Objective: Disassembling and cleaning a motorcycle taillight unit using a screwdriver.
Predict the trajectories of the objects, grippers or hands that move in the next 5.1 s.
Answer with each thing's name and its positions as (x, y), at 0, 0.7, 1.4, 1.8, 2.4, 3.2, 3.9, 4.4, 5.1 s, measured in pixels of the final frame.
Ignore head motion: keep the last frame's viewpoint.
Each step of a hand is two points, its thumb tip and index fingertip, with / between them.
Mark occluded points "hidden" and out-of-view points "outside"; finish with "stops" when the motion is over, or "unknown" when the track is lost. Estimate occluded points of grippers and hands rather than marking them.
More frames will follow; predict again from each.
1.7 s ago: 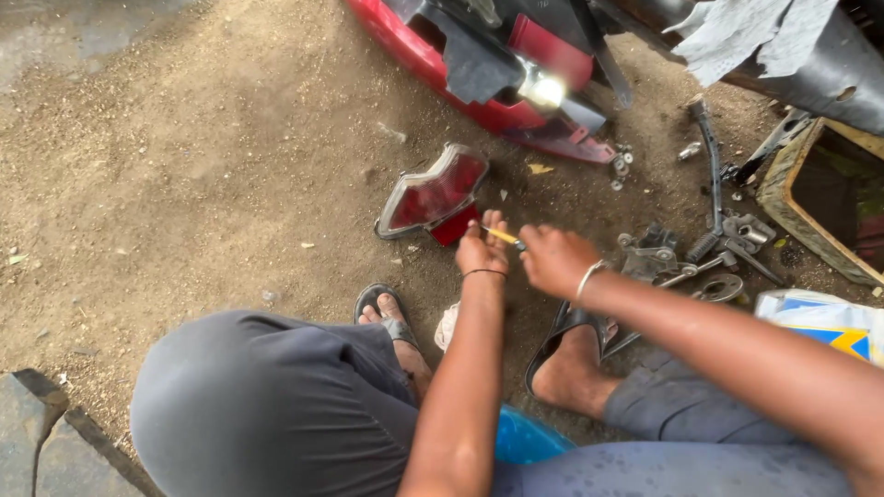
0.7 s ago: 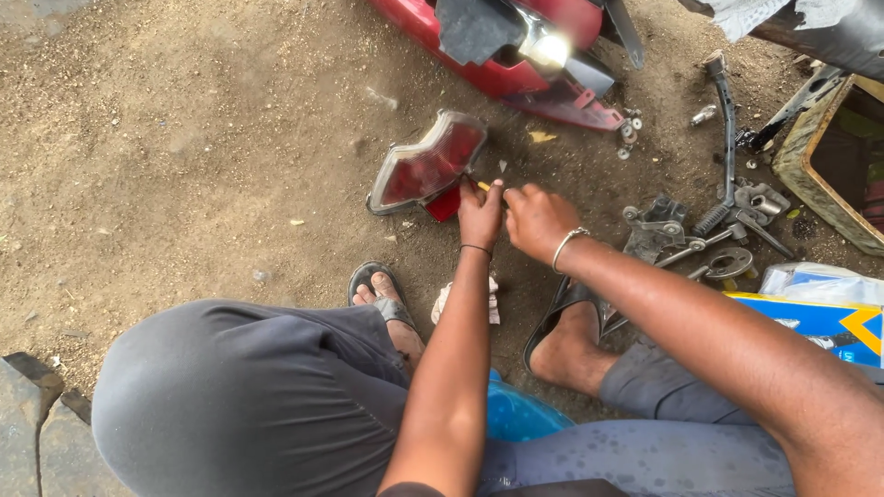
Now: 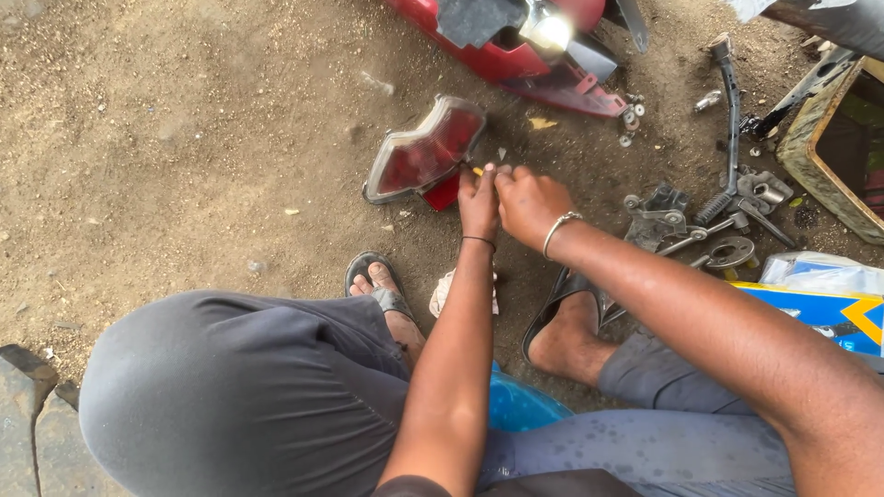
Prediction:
red motorcycle taillight unit: (427, 155) (431, 153) (432, 153) (435, 143) (435, 142) (443, 151) (447, 150) stops
yellow and green screwdriver: (486, 174) (479, 170) hidden hidden (480, 156) (496, 161) (500, 160) (490, 162) (489, 164)
left hand: (492, 167)/(473, 160) (484, 167)/(468, 160) (477, 165)/(488, 159) (484, 145)/(493, 142) (476, 133)/(484, 138) (495, 158)/(504, 160) (474, 196)/(481, 201) (472, 196)/(480, 200) (455, 197)/(441, 219)
right hand: (503, 202)/(505, 184) (501, 199)/(499, 180) (488, 188)/(492, 175) (484, 188)/(483, 150) (494, 170)/(498, 142) (507, 170)/(521, 139) (497, 173)/(523, 156) (497, 171)/(526, 160) (500, 179)/(503, 159)

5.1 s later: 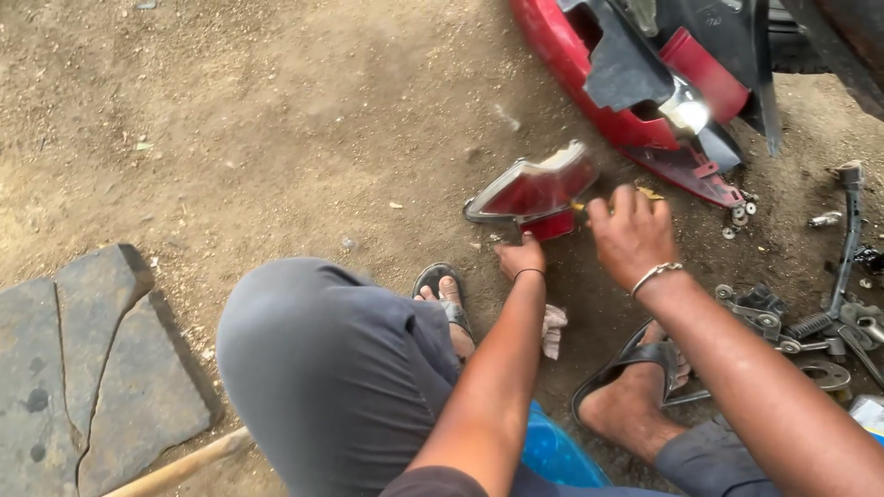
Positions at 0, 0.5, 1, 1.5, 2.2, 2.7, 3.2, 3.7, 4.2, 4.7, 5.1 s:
red motorcycle taillight unit: (536, 192) (533, 190) (529, 191) (529, 194) (528, 196) (527, 202) (542, 182) (544, 180) (535, 138) (534, 122) (537, 121)
yellow and green screwdriver: (584, 207) (584, 207) (585, 208) (586, 213) (585, 216) (583, 222) (577, 211) (588, 223) (579, 160) (564, 156) (564, 158)
left hand: (528, 232)/(508, 249) (529, 231)/(514, 235) (532, 227)/(509, 225) (531, 229)/(508, 223) (524, 235)/(508, 228) (524, 240)/(511, 236) (561, 157)/(531, 149) (573, 169)/(535, 175) (562, 133)/(533, 111) (535, 131)/(535, 98) (534, 131)/(532, 106)
right hand: (590, 222)/(598, 206) (593, 219)/(600, 212) (588, 213)/(609, 211) (598, 223)/(619, 222) (599, 222)/(616, 226) (600, 227)/(598, 212) (596, 234)/(589, 215) (603, 228)/(600, 216) (607, 175)/(597, 158) (583, 164)/(576, 154) (587, 163)/(581, 154)

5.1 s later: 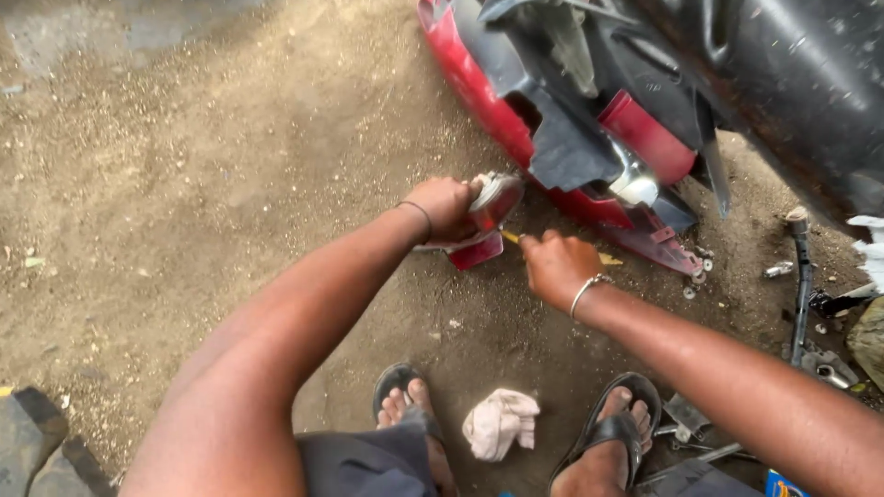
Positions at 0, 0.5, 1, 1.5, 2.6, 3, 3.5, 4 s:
red motorcycle taillight unit: (479, 218) (479, 222) (479, 223) (487, 226) (591, 435) (562, 376) (408, 313) (425, 280)
yellow and green screwdriver: (515, 239) (522, 242) (524, 243) (600, 307) (592, 293) stops
left hand: (478, 232)/(472, 199) (474, 231)/(475, 201) (471, 233)/(473, 197) (472, 246)/(473, 216) (492, 429)/(555, 418) (499, 388)/(550, 372) (394, 295)/(420, 277) (389, 312)/(436, 270)
right hand: (538, 263)/(531, 249) (529, 255)/(527, 245) (523, 251)/(525, 236) (671, 341)/(605, 302) (782, 381)/(796, 336) outside/(626, 413) (702, 384)/(716, 355) (712, 340)/(728, 328)

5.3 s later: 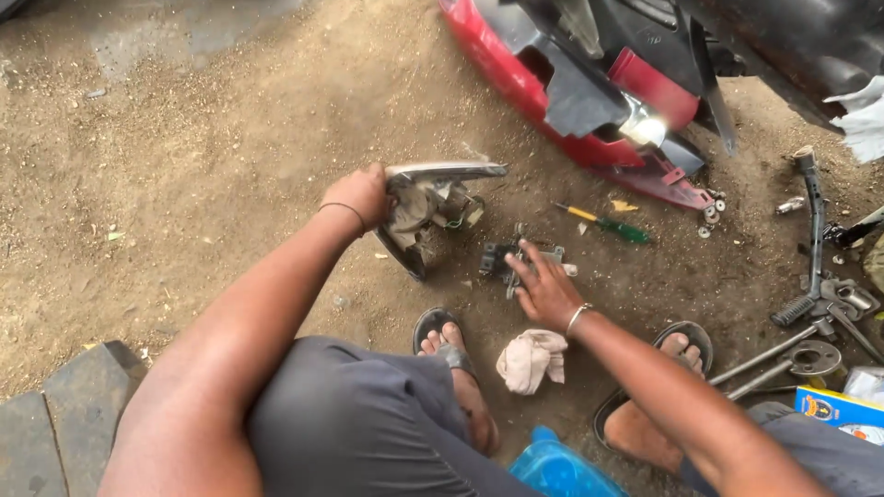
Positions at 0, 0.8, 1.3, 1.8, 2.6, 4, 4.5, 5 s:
red motorcycle taillight unit: (425, 207) (428, 200) (442, 194) (442, 197) (446, 196) (450, 210) (440, 203) (440, 203)
grey metal mounting bracket: (522, 265) (500, 282) (496, 276) (504, 283) (463, 264) (528, 182) (579, 194) (565, 221)
left hand: (392, 203)/(379, 186) (399, 198)/(382, 174) (427, 187)/(406, 168) (422, 193)/(403, 179) (431, 195)/(410, 174) (436, 198)/(418, 178) (441, 190)/(440, 167) (412, 208)/(435, 193)
right hand: (530, 290)/(506, 260) (502, 298)/(513, 277) (528, 285)/(522, 243) (523, 275)/(529, 271) (483, 277)/(482, 238) (515, 220)/(549, 166) (613, 194)/(545, 177) (616, 196)/(550, 207)

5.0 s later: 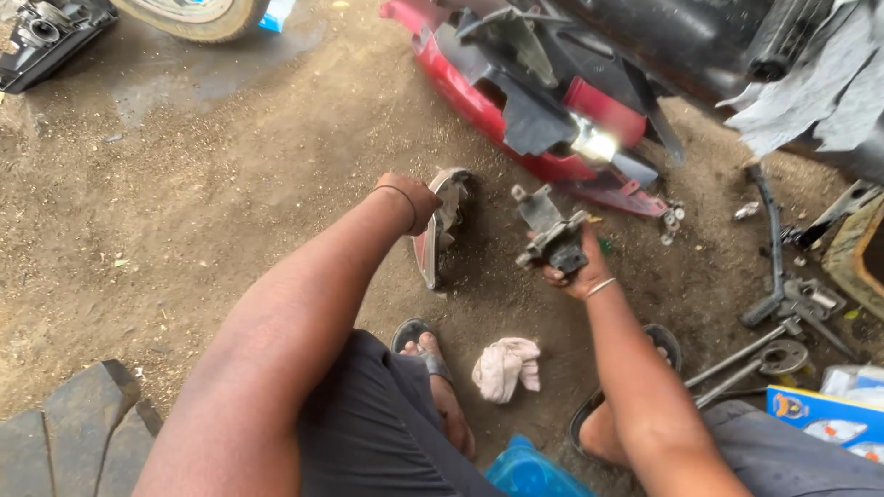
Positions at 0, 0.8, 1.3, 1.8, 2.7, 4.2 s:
red motorcycle taillight unit: (438, 224) (442, 235) (447, 241) (437, 222) (437, 222) hidden
grey metal mounting bracket: (551, 233) (576, 252) (595, 245) stops
pale pink rag: (507, 369) (507, 369) (522, 361) (704, 162) hidden outside
left hand: (411, 227)/(431, 213) (439, 215)/(432, 207) (472, 196)/(468, 187) (648, 160)/(646, 154) (676, 339)/(718, 231) (365, 69)/(426, 15)
right hand: (596, 209)/(538, 223) (598, 251)/(608, 242) (559, 350)/(543, 338) (716, 183)/(686, 123) outside/(847, 150) outside

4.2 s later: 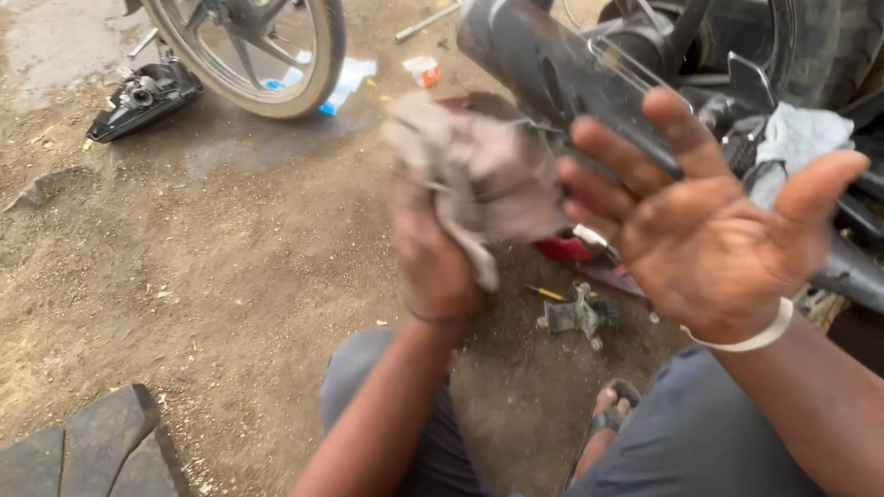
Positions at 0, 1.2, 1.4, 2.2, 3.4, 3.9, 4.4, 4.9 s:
red motorcycle taillight unit: hidden (446, 290) (457, 285) (493, 293) (454, 295) (445, 286) (461, 307) (495, 299)
pale pink rag: (470, 177) (398, 192) (438, 174) (420, 181) (424, 178) (464, 229) (432, 295) (512, 216)
left hand: (424, 186)/(462, 157) (413, 188)/(392, 189) (443, 184)/(424, 189) (428, 187)/(416, 190) (419, 192)/(406, 190) (467, 326)/(447, 277) (455, 336)/(427, 297) (456, 325)/(458, 261)
right hand: (787, 175)/(597, 142) (434, 277)/(476, 260) (455, 284)/(479, 289) (507, 279)/(531, 268) (476, 314)/(465, 303) (461, 238)/(462, 229) (462, 309)/(441, 288) (516, 238)/(520, 219)

